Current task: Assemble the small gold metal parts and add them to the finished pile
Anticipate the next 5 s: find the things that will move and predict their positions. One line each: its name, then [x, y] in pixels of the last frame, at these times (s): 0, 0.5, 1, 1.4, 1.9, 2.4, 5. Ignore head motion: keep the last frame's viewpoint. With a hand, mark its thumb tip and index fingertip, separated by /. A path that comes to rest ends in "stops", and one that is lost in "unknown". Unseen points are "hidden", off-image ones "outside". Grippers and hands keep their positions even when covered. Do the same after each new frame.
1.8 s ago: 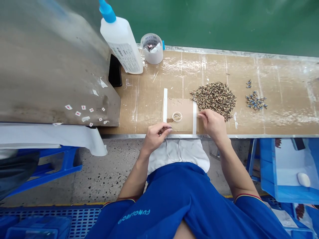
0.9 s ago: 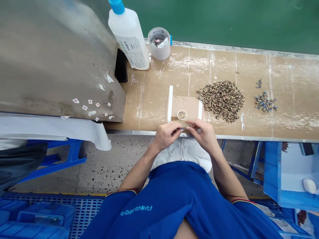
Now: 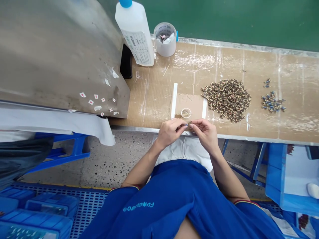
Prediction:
left hand: [187, 126]/[186, 127] [187, 126]/[185, 129] [184, 128]/[181, 132] [183, 126]/[181, 131] [182, 127]/[180, 132] [184, 128]/[183, 131] [29, 47]/[41, 53]
right hand: [189, 124]/[190, 123] [188, 126]/[188, 127] [184, 130]/[186, 132] [185, 128]/[186, 129] [182, 130]/[185, 131] [188, 126]/[186, 127] [265, 116]/[266, 113]

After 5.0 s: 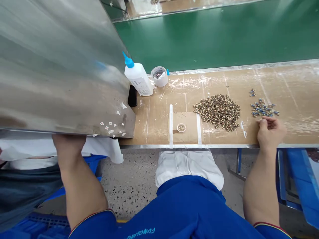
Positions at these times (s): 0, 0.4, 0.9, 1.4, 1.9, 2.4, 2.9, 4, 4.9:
thin wooden toothpick: [183, 128] [183, 128] [183, 128] [183, 128] [183, 127] [186, 134] [185, 135] [185, 129] [184, 128]
small blue bead part: hidden [118, 152] [173, 136] [173, 136] [174, 137] [179, 139] [180, 139] [176, 138] [177, 139]
left hand: [80, 101]/[84, 103] [121, 152]/[118, 151] [176, 136]/[175, 136] [175, 136]/[175, 135] [176, 137]/[177, 135] [183, 139]/[180, 143] [183, 138]/[179, 143] [179, 138]/[178, 140] [178, 137]/[178, 139]
right hand: [261, 122]/[261, 120] [261, 120]/[263, 121] [213, 129]/[214, 127] [186, 130]/[185, 131] [184, 125]/[183, 128] [193, 131]/[191, 132] [188, 133]/[186, 134] [188, 128]/[186, 123] [214, 129]/[214, 128]

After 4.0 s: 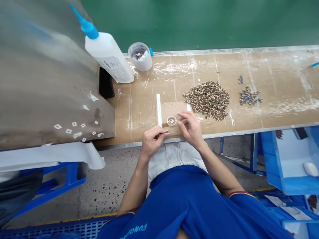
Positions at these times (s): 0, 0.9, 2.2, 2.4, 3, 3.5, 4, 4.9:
small blue bead part: [166, 133] [167, 133] [171, 134] [171, 133] [170, 136] [171, 133] [172, 136] [172, 137]
small gold metal cap: hidden [204, 119] [172, 132] [172, 132] [172, 135] [173, 132] [174, 136] [174, 136]
left hand: [169, 132]/[168, 135] [168, 132]/[169, 134] [172, 133]/[168, 139] [173, 134]/[169, 139] [172, 135]/[168, 141] [174, 136]/[172, 134] [172, 136]/[172, 140] [172, 136]/[172, 141]
right hand: [179, 120]/[176, 115] [205, 119]/[204, 118] [172, 133]/[171, 134] [172, 133]/[172, 134] [171, 135]/[173, 138] [172, 133]/[174, 135] [173, 136]/[175, 140] [172, 136]/[174, 139]

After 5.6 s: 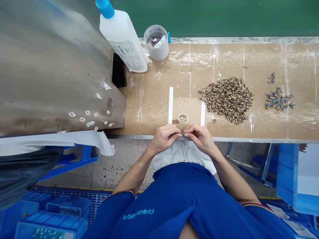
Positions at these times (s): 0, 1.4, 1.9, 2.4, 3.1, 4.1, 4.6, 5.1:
thin wooden toothpick: [185, 119] [185, 119] [185, 119] [185, 119] [185, 119] [183, 118] [185, 117] [189, 127]
small blue bead part: hidden hidden hidden hidden [153, 134] [171, 128] [178, 133] [182, 130]
right hand: [183, 133]/[184, 136] [279, 110]/[277, 113] [276, 112]/[278, 117] [281, 111]/[280, 118] [243, 122]/[245, 122] [184, 117]/[180, 119] [188, 116]/[184, 117] [198, 124]/[194, 124]

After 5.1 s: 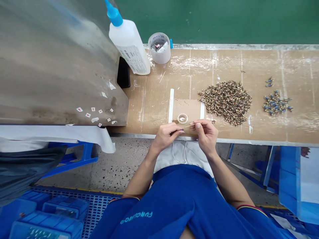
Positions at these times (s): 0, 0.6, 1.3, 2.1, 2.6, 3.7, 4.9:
thin wooden toothpick: [188, 127] [187, 127] [187, 128] [187, 119] [184, 119] stops
small gold metal cap: [214, 121] [214, 121] [214, 121] [214, 121] [214, 121] [189, 128] [186, 132]
right hand: [197, 123]/[193, 124] [192, 125]/[189, 126] [192, 127]/[187, 129] [191, 119]/[187, 115] [219, 124]/[214, 122] [190, 127]/[188, 128] [185, 131]/[185, 132]

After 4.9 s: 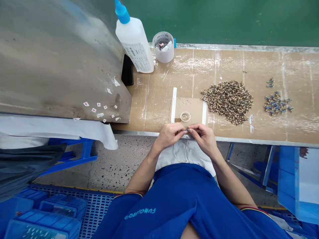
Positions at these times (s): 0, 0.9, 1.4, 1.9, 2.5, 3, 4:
right hand: [188, 129]/[187, 130] [186, 131]/[188, 134] [188, 129]/[187, 131] [187, 132]/[190, 136] [189, 129]/[187, 129] [186, 130]/[188, 134] [286, 104]/[282, 107]

